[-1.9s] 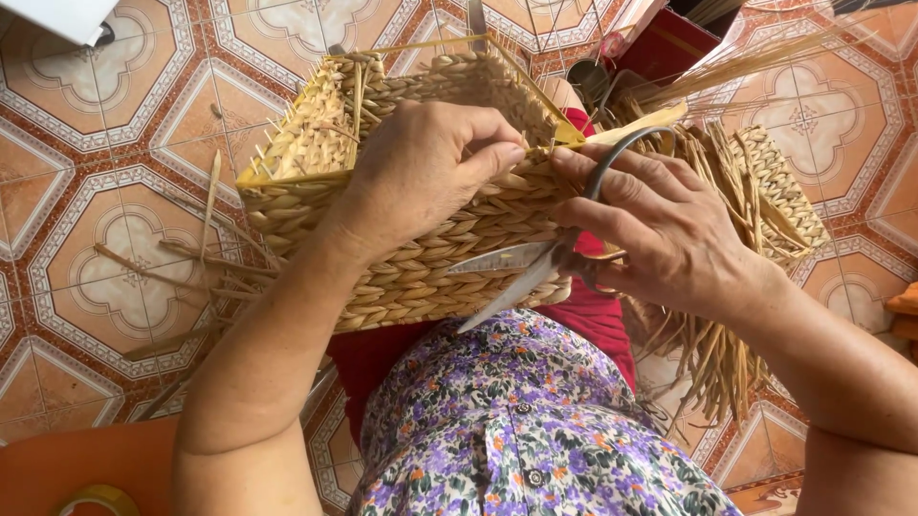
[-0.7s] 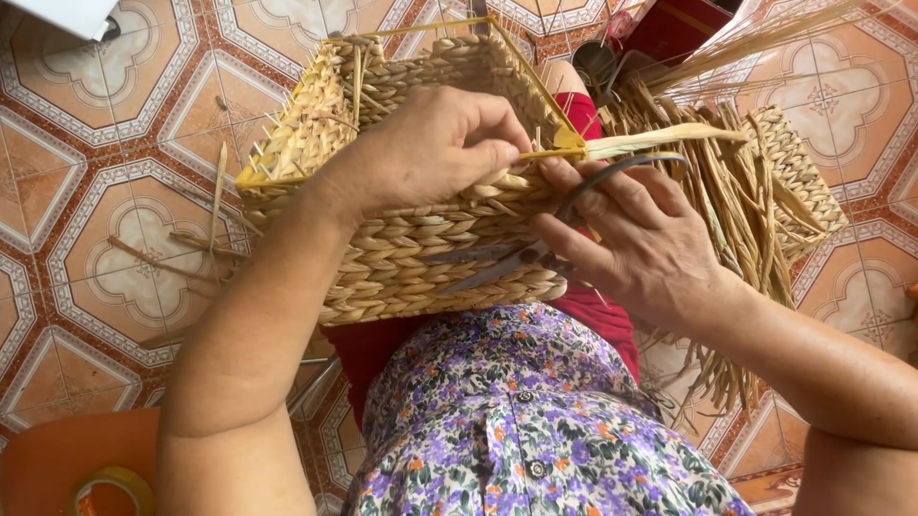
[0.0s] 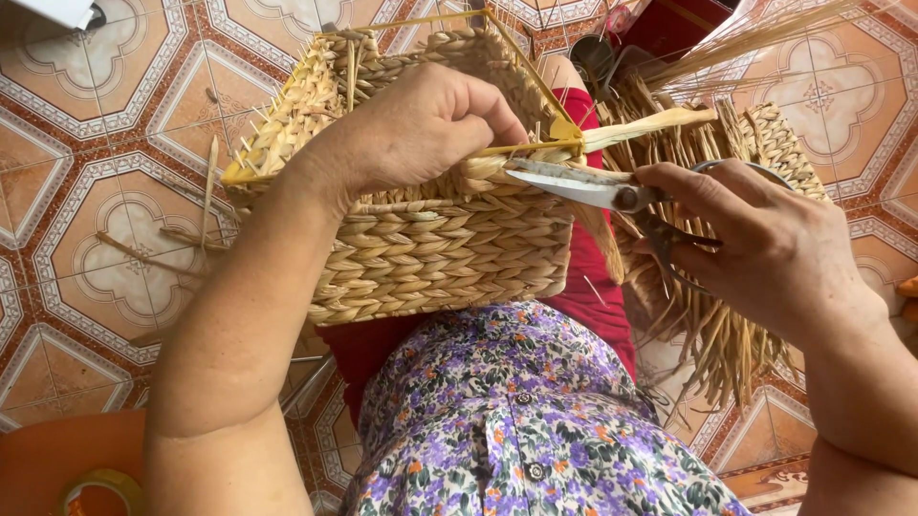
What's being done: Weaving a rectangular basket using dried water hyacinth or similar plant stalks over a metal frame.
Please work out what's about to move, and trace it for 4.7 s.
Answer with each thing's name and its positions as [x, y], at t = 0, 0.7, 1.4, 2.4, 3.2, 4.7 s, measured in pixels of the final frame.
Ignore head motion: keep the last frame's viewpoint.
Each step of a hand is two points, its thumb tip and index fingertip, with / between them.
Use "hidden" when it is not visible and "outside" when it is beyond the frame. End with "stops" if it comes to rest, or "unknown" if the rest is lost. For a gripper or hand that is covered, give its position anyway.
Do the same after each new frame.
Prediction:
metal scissors: [631, 198] [637, 203] [666, 201] [696, 238] [608, 236] [699, 206]
left hand: [486, 137]/[520, 145] [504, 135]/[523, 137] [510, 138]/[524, 134] [525, 175]/[519, 151] [480, 178]/[508, 128] [481, 220]/[511, 142]
right hand: [658, 238]/[650, 179] [664, 241]/[625, 232] [692, 263]/[702, 212] [692, 296]/[697, 233] [614, 258]/[619, 206] [661, 225]/[682, 200]

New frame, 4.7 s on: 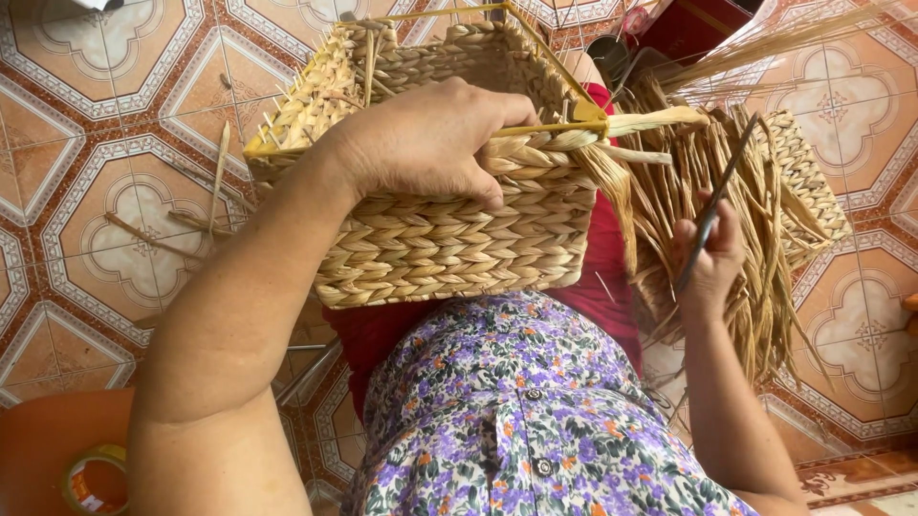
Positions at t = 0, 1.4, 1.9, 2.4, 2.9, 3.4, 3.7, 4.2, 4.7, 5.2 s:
woven rectangular basket: [430, 172] [447, 168] [444, 169] [410, 163] [492, 160] [493, 121] [461, 115] [453, 110] [446, 106] [456, 107]
long dried hyacinth stalk: [653, 120] [673, 130] [797, 155] outside [584, 46] [539, 158] [523, 216] [499, 122] [453, 134] [540, 158]
short dried hyacinth stalk: [617, 201] [627, 207] [622, 135] [613, 18] [519, 148] [439, 217] [424, 215] [371, 232] [361, 210] [421, 91]
left hand: [500, 211]/[533, 134] [572, 142]/[600, 76] [599, 145]/[627, 89] [503, 43]/outside [297, 117]/[293, 67] [333, 144]/[328, 129] [322, 148]/[311, 136] [328, 127]/[317, 130] [332, 132]/[331, 127] [350, 126]/[345, 128]
right hand: [674, 226]/[696, 201] [624, 231]/[686, 140] [625, 150]/[622, 127] [627, 179]/[624, 156] [681, 105]/[666, 129] [646, 125]/[676, 97] [458, 165]/[442, 147] [345, 167]/[339, 159] [445, 158]/[466, 138] [390, 110]/[373, 97]

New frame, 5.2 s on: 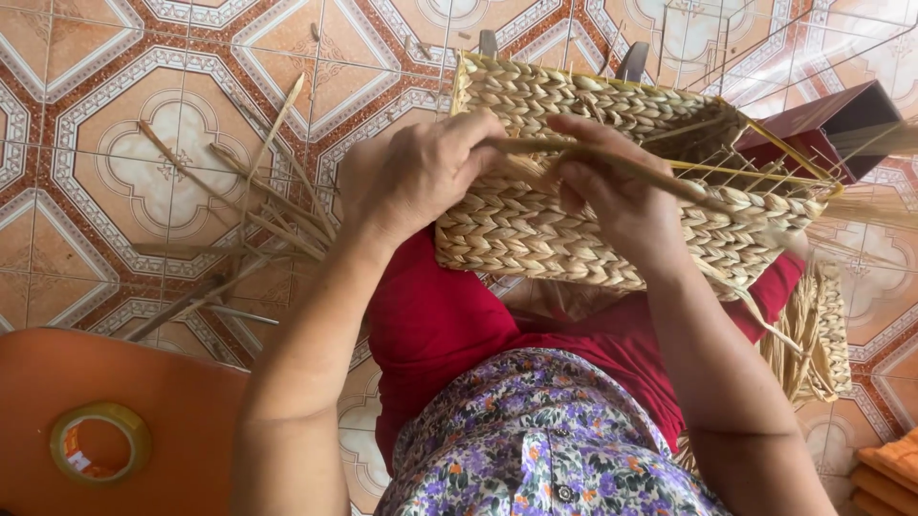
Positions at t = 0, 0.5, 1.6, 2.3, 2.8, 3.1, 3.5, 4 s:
woven rectangular basket: [620, 175] [623, 174] [641, 177] stops
long dried hyacinth stalk: [688, 258] hidden [564, 225] [574, 247] [738, 172] [713, 147] [727, 153] [608, 196]
short dried hyacinth stalk: [631, 165] [634, 210] [536, 205] [592, 198] [583, 178] [577, 210] [569, 255] [563, 249]
left hand: [502, 148]/[498, 149] [505, 137]/[501, 146] [512, 151]/[512, 142] [511, 132]/[504, 138] [533, 152]/[521, 155] [518, 133]/[511, 133] [540, 143]/[541, 146] [529, 147]/[540, 148]
right hand: [571, 160]/[555, 139] [509, 176]/[515, 163] [549, 248]/[573, 245] [587, 225]/[614, 207] [586, 183]/[597, 172] [549, 166]/[559, 158] [576, 183]/[603, 132] [601, 212]/[628, 216]

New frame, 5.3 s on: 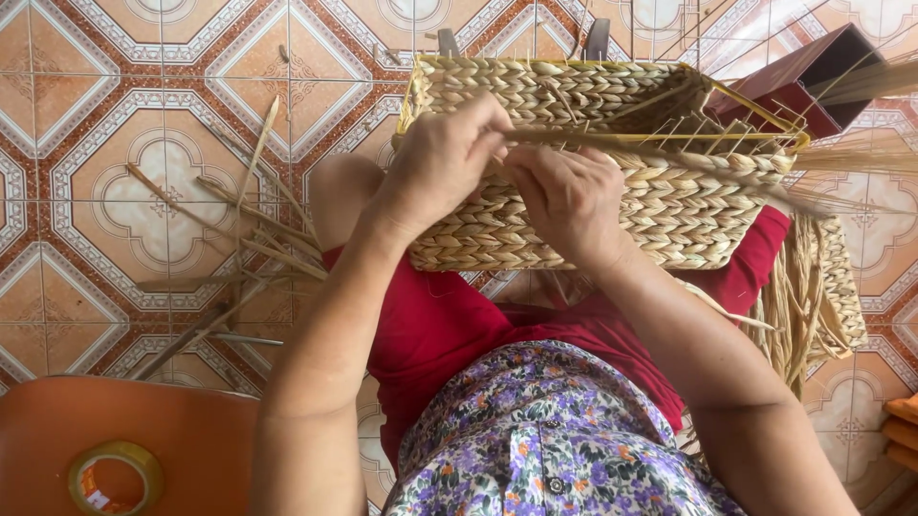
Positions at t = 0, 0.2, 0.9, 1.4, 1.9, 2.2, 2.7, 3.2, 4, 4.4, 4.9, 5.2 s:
long dried hyacinth stalk: [696, 294] [548, 202] [549, 212] [687, 141] [705, 186] [612, 171] [610, 171] [600, 171] [586, 196] [622, 225] [631, 215] [706, 211]
short dried hyacinth stalk: [660, 155] [657, 135] [599, 171] [613, 196] [572, 222] [581, 230] [593, 234] [657, 108] [664, 151] [626, 164] [631, 160] [626, 169]
left hand: [506, 127]/[501, 134] [515, 144]/[512, 143] [508, 141]/[508, 142] [523, 140]/[512, 142] [530, 144]/[532, 146] [546, 160]/[555, 149] [536, 142]/[537, 143] [546, 153]/[539, 146] [552, 144]/[539, 152] [554, 162]/[558, 152] [552, 161]/[550, 137] [557, 151]/[549, 148]
right hand: [510, 155]/[519, 163] [551, 155]/[560, 136] [548, 220]/[568, 205] [556, 170]/[555, 151] [558, 172]/[571, 149] [613, 180]/[644, 178] [606, 202]/[618, 173] [597, 152]/[583, 125] [582, 178]/[599, 137] [641, 171]/[646, 156] [620, 201]/[633, 178] [624, 188]/[633, 182]

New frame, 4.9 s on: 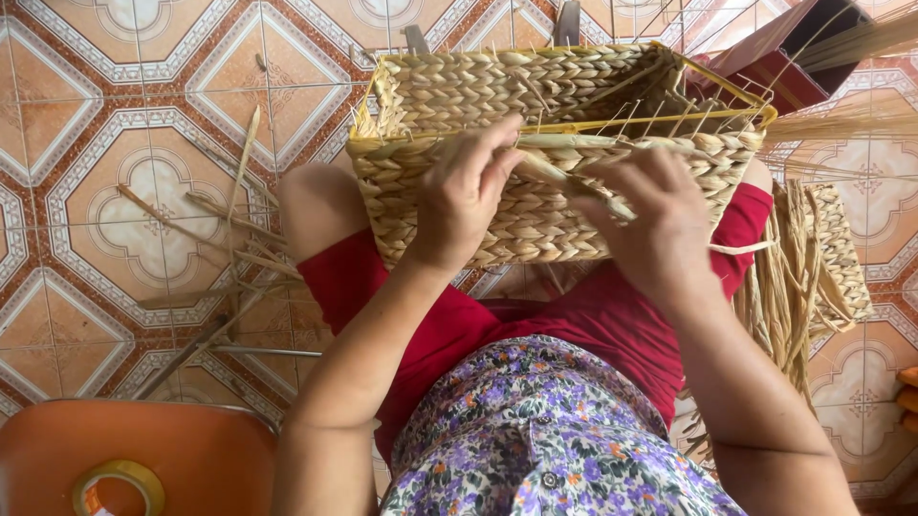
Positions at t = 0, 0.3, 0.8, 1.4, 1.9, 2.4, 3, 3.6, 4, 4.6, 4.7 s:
woven rectangular basket: [552, 155] [546, 158] [553, 156] [548, 156] [549, 153] [549, 155] [545, 162] [543, 160] [540, 158] [531, 157] [530, 162]
long dried hyacinth stalk: [602, 198] [676, 187] [684, 203] [596, 151] [604, 154] [573, 171] [638, 208] [650, 220] [670, 179] [682, 218] [681, 232]
short dried hyacinth stalk: [595, 142] [592, 152] [586, 167] [581, 183] [582, 183] [576, 143] [563, 97] [572, 122] [586, 110] [608, 91] [612, 95]
left hand: [518, 150]/[512, 126] [523, 140]/[514, 137] [518, 130]/[517, 134] [541, 139]/[540, 132] [537, 145]/[531, 123] [556, 184]/[539, 165] [544, 176]/[528, 171] [538, 168]/[530, 124] [521, 137]/[526, 112] [576, 117]/[582, 114] [576, 135]/[581, 132]
right hand: [591, 185]/[601, 160] [594, 171]/[602, 164] [553, 133]/[549, 108] [584, 163]/[605, 131] [595, 182]/[626, 169] [596, 145]/[598, 137] [591, 62]/[571, 51] [589, 110]/[579, 108] [625, 116]/[605, 107] [632, 120]/[609, 116] [632, 124]/[612, 129]

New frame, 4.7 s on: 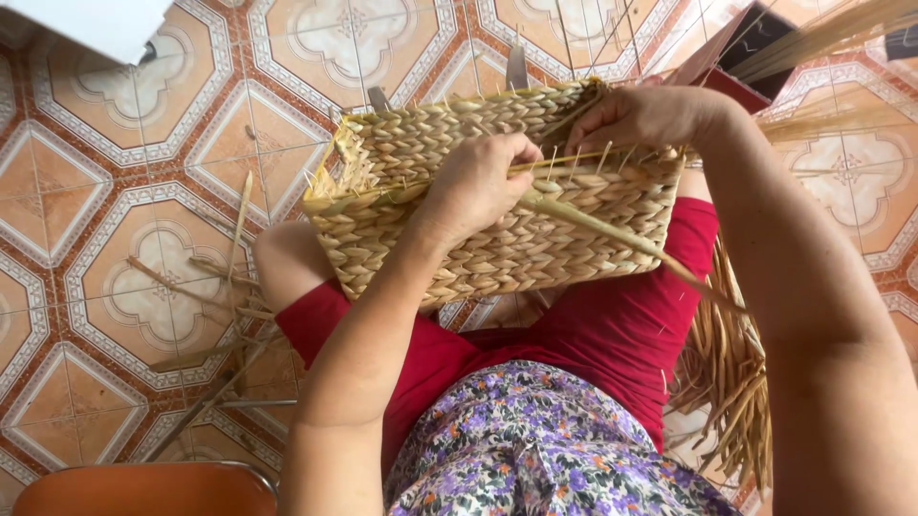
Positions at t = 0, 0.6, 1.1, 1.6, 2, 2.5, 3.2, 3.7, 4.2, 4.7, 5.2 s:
long dried hyacinth stalk: [638, 244] [637, 246] [619, 225] [606, 220] [628, 174] [623, 273] [603, 164] [592, 174] [580, 179] [608, 197] [608, 194]
short dried hyacinth stalk: [562, 126] [539, 124] [517, 122] [573, 179] hidden hidden [562, 197] [561, 202] [558, 214] [548, 203] [537, 192]
left hand: [530, 165]/[535, 162] [528, 159]/[528, 158] [490, 181]/[482, 164] [475, 183]/[481, 153] [521, 172]/[514, 161] [508, 167]/[505, 165] [528, 164]/[532, 152] [539, 172]/[532, 166] [534, 174]/[529, 164] [535, 170]/[528, 171] [525, 158]/[533, 154]
right hand: [584, 150]/[568, 156] [575, 167]/[562, 158] [541, 82]/[538, 83] [621, 203]/[610, 207] [655, 185]/[615, 205] [550, 158]/[538, 126] [584, 182]/[600, 157] [575, 187]/[597, 170] [577, 186]/[588, 174] [545, 174]/[552, 178] [562, 219]/[563, 192]

